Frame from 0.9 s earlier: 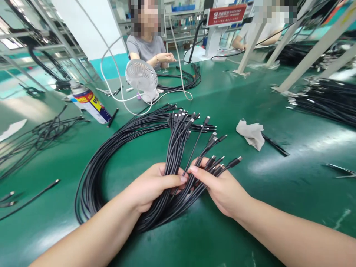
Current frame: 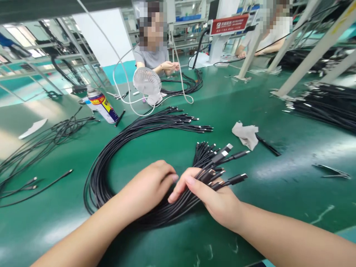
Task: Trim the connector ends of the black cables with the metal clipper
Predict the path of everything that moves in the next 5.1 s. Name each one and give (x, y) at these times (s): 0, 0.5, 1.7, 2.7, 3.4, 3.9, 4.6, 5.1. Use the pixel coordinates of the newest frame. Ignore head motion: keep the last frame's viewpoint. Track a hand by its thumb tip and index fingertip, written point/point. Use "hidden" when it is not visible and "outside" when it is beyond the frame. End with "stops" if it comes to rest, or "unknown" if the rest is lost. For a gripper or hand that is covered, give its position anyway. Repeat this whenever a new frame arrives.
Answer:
bundle of black cables: (184, 199) (194, 176) (177, 168) (180, 170) (184, 178) (181, 177) stops
left hand: (181, 182)/(177, 193) (208, 196)/(193, 206) (187, 171)/(190, 178) (185, 174)/(189, 185) (189, 184)/(192, 201) (184, 180)/(188, 197) stops
right hand: (184, 175)/(176, 197) (177, 171)/(171, 173) (185, 157)/(184, 167) (191, 154)/(193, 172) (188, 159)/(192, 168) (191, 154)/(191, 155) (190, 149)/(195, 168) (185, 156)/(187, 166)

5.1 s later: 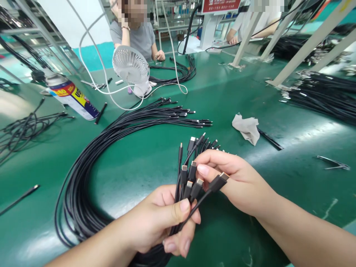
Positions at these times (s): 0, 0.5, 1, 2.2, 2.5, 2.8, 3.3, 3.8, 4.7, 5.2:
bundle of black cables: (186, 191) (189, 186) (190, 186) (192, 190) (191, 192) (193, 201) (197, 205) (196, 206) (191, 183) (194, 193)
light grey wiping cloth: (246, 128) (230, 129) (223, 129) (204, 167) (216, 163) (224, 168) (245, 178) (231, 188) (217, 184) (214, 188)
left hand: (190, 199)/(196, 221) (198, 193)/(197, 209) (202, 195)/(198, 211) (202, 202)/(202, 219) (196, 202)/(200, 226) (192, 211)/(196, 245) (197, 220)/(197, 253) (199, 220)/(199, 251) unknown
right hand: (191, 166)/(193, 176) (224, 131)/(226, 135) (221, 121)/(219, 122) (202, 159)/(202, 174) (210, 147)/(213, 165) (211, 150)/(213, 172) (215, 172)/(210, 184) (207, 186)/(209, 179) (199, 176)/(201, 176) (194, 173)/(200, 173)

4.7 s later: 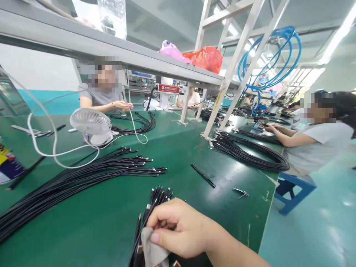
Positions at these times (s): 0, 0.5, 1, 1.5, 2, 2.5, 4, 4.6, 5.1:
bundle of black cables: (139, 256) outside outside outside outside outside outside outside outside
light grey wiping cloth: (153, 249) (152, 249) (155, 248) (157, 240) (155, 252) (159, 256) (157, 246) (156, 227) (181, 201)
right hand: (148, 243)/(151, 241) (140, 241)/(150, 238) (143, 247)/(151, 247) (154, 227)/(152, 235) (149, 251)/(152, 265) (157, 248)/(152, 264) (155, 238)/(149, 254) (160, 219)/(152, 229) (182, 190)/(181, 194)

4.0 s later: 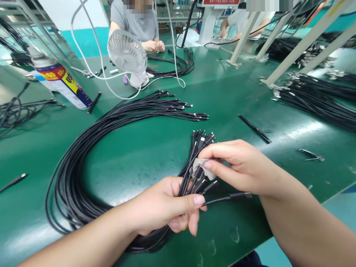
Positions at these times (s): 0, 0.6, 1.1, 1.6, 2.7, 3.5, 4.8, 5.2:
bundle of black cables: (190, 187) (190, 185) (188, 187) (185, 182) (185, 177) (180, 170) (183, 172) (185, 175)
light grey wiping cloth: (204, 168) (205, 154) (224, 144) hidden (233, 122) stops
left hand: (213, 196)/(203, 210) (208, 195)/(202, 210) (202, 197)/(201, 217) (196, 193)/(194, 206) (198, 187)/(193, 198) (192, 174)/(190, 187) (197, 179)/(195, 188) (204, 185)/(197, 188)
right hand: (204, 162)/(199, 171) (212, 148)/(205, 153) (229, 134)/(226, 137) unknown

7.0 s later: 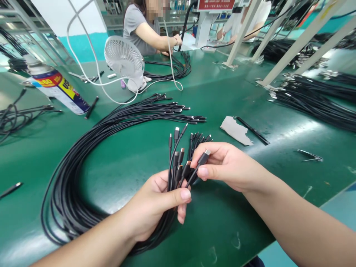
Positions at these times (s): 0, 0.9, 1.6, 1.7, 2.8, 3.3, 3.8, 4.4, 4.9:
bundle of black cables: (177, 178) (170, 170) (170, 169) (170, 169) (171, 170) (171, 171) (171, 171) (170, 172) (171, 174)
left hand: (199, 191)/(187, 191) (187, 176)/(180, 181) (187, 174)/(181, 181) (187, 174)/(181, 180) (188, 176)/(181, 181) (189, 177)/(180, 180) (189, 177)/(181, 180) (189, 179)/(180, 182) (192, 181)/(183, 183)
right hand: (193, 175)/(194, 168) (193, 160)/(194, 164) (205, 162)/(206, 147) (206, 164)/(205, 148) (205, 163)/(206, 147) (204, 153)/(204, 162) (198, 157)/(203, 166) (194, 161)/(200, 178) (183, 167)/(194, 180)

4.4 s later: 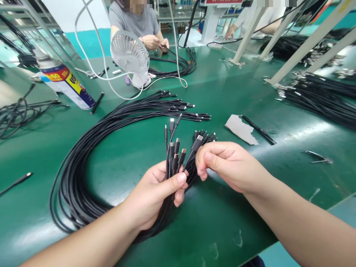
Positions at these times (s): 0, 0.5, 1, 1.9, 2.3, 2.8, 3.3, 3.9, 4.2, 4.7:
bundle of black cables: (174, 168) (175, 170) (177, 168) (177, 168) (179, 170) (177, 172) (181, 174) (178, 177) (176, 172) (180, 175)
left hand: (194, 174)/(184, 178) (196, 177)/(186, 179) (195, 172)/(192, 177) (189, 170)/(189, 183) (194, 175)/(197, 180) (200, 182)/(195, 179) (201, 186)/(196, 186) (206, 190)/(195, 185) (204, 185)/(189, 186) (203, 190)/(199, 182)
right hand: (200, 157)/(204, 175) (188, 163)/(197, 176) (188, 163)/(200, 169) (191, 176)/(193, 185) (191, 178)/(188, 187) (191, 180)/(196, 187) (183, 182)/(196, 178) (185, 181)/(191, 178) (185, 178)/(191, 179) (188, 181)/(192, 181)

